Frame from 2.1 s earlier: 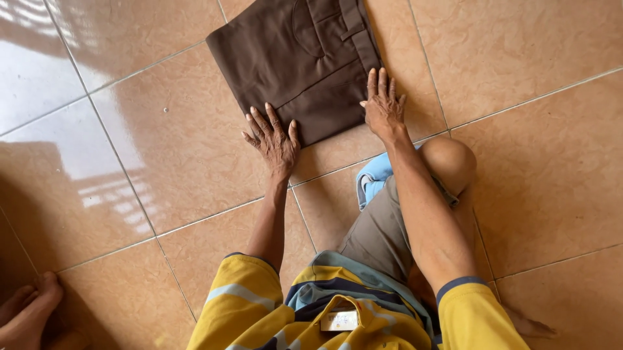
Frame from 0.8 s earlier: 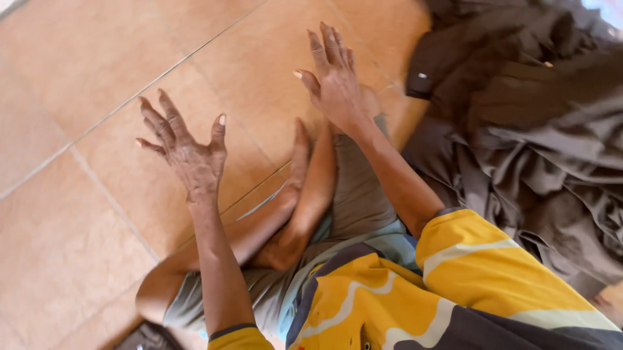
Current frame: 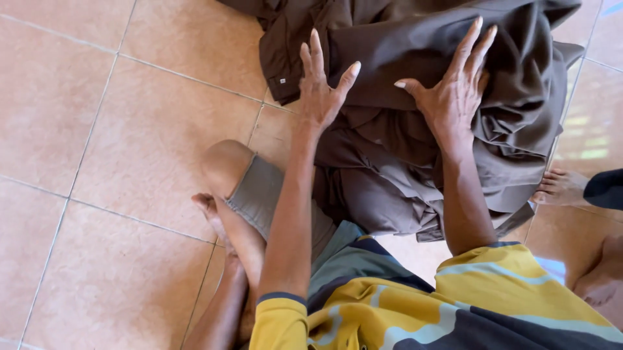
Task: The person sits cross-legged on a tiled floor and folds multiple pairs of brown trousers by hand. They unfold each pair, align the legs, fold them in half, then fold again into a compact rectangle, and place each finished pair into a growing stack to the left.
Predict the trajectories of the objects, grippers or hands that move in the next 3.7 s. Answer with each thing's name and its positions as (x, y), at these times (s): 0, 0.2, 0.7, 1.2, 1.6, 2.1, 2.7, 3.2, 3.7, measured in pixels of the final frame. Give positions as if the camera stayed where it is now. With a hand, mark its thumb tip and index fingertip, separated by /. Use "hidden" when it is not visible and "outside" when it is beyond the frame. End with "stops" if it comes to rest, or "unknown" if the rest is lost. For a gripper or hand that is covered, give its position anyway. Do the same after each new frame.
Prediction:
brown trousers: hidden hidden (434, 62) (434, 62) (426, 60) (319, 39) (84, 226) (139, 195) (145, 273)
left hand: (355, 67)/(314, 33) (380, 85)/(341, 59) (353, 112)/(344, 97) (346, 95)/(303, 64) (343, 106)/(338, 80) (230, 95)/(222, 54) (49, 327)/outside (155, 238)/(163, 262) (95, 289)/(85, 348)
right hand: (388, 77)/(477, 27) (393, 98)/(455, 55) (376, 126)/(388, 126) (357, 142)/(384, 120) (373, 144)/(387, 141) (300, 89)/(295, 52) (114, 228)/(62, 217) (164, 197)/(150, 152) (196, 294)/(189, 286)

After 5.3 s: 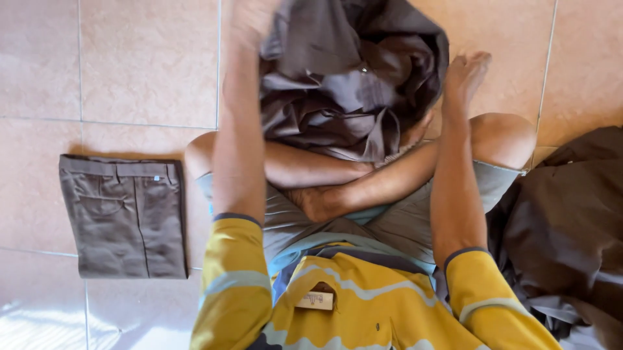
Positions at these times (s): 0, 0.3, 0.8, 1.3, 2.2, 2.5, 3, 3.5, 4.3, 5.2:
brown trousers: (350, 76) (342, 71) (335, 80) (331, 72) (330, 85) (325, 87) (295, 78) (290, 75) (326, 76) (306, 83)
right hand: (459, 55)/(466, 54) (360, 101)/(379, 69) (366, 73)/(381, 61) (381, 83)/(383, 68) (398, 91)/(409, 78) (377, 106)/(400, 90) (376, 116)/(367, 91) (359, 101)/(350, 88) (404, 75)/(400, 76) (366, 90)/(364, 80)

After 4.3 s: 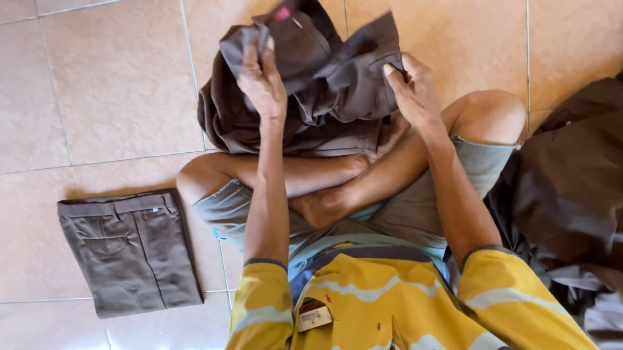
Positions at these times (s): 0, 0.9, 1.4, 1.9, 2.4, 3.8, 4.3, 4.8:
brown trousers: (307, 83) (287, 97) (262, 95) (303, 57) (333, 56) (360, 59) (354, 81) (349, 76)
left hand: (274, 46)/(271, 51) (344, 113)/(341, 85) (197, 104)/(197, 114) (160, 105)/(159, 106) (174, 123)/(172, 124) (180, 124)/(178, 129) (180, 121)/(181, 125) (334, 91)/(322, 66)
right hand: (386, 68)/(382, 70) (347, 94)/(344, 85) (329, 146)/(325, 115) (444, 61)/(465, 26) (427, 69)/(432, 51) (390, 31)/(376, 32) (396, 86)/(391, 90) (363, 69)/(360, 74)

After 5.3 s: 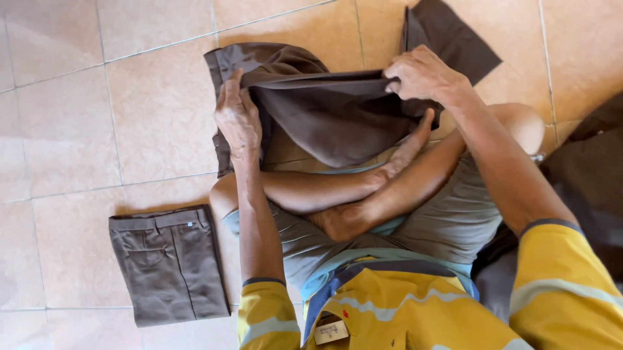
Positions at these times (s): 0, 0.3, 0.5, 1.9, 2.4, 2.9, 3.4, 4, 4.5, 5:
brown trousers: (336, 102) (316, 95) (318, 103) (279, 88) (283, 86) (294, 91) (284, 92) (292, 90) (299, 97) (305, 105)
left hand: (237, 92)/(241, 71) (194, 94)/(190, 73) (193, 85)/(193, 69) (258, 142)/(245, 118) (268, 140)/(254, 122) (245, 100)/(222, 90) (226, 111)/(223, 115) (276, 112)/(252, 96) (282, 143)/(286, 146) (288, 142)/(289, 144)
right hand: (390, 90)/(399, 87) (408, 51)/(407, 53) (409, 67)/(400, 58) (396, 87)/(399, 94) (396, 73)/(407, 69) (434, 65)/(437, 75) (417, 61)/(440, 73) (428, 67)/(442, 75) stops

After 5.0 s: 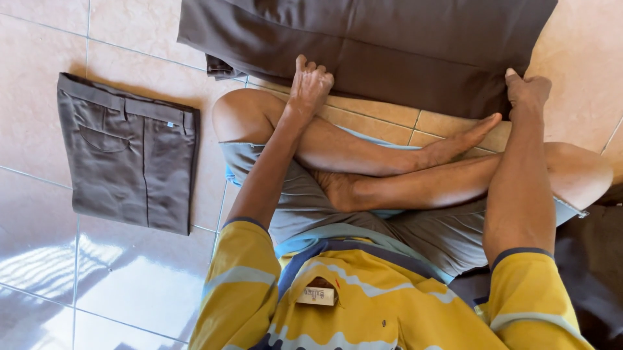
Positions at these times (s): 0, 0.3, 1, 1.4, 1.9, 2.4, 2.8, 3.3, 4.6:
brown trousers: (360, 47) (357, 45) (351, 35) (356, 32) (308, 26) (342, 19) (389, 32) (389, 22) (375, 8)
left hand: (322, 83)/(323, 86) (318, 89)/(321, 87) (325, 95)/(323, 79) (340, 101)/(343, 81) (346, 101)/(346, 87) (350, 107)/(354, 81) (360, 107)/(358, 88) (351, 87)/(351, 84) (414, 53)/(408, 48)
right hand: (508, 71)/(525, 86) (509, 68)/(524, 89) (523, 56)/(534, 72) (532, 48)/(543, 50) (424, 14)/(438, 25) (476, 44)/(489, 43) (550, 63)/(595, 65) (507, 72)/(512, 65) (533, 66)/(543, 80)

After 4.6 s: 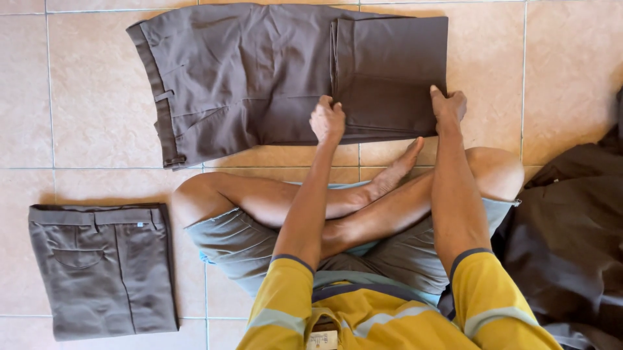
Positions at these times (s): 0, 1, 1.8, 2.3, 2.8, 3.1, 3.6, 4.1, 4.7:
brown trousers: (292, 80) (305, 86) (279, 90) (291, 99) (285, 97) (284, 96) (320, 97) (284, 109) (289, 101)
left hand: (336, 104)/(330, 101) (318, 103)/(314, 100) (297, 120)/(295, 100) (309, 129)/(303, 106) (321, 113)/(310, 91) (317, 117)/(307, 93) (337, 135)/(333, 118) (364, 160)/(358, 144) (366, 149)/(367, 144)
right hand: (431, 89)/(445, 97) (442, 94)/(453, 98) (373, 105)/(387, 85) (414, 97)/(442, 83) (393, 83)/(411, 63) (413, 96)/(438, 95) (468, 62)/(481, 66) (319, 34)/(326, 39) (350, 106)/(359, 112)

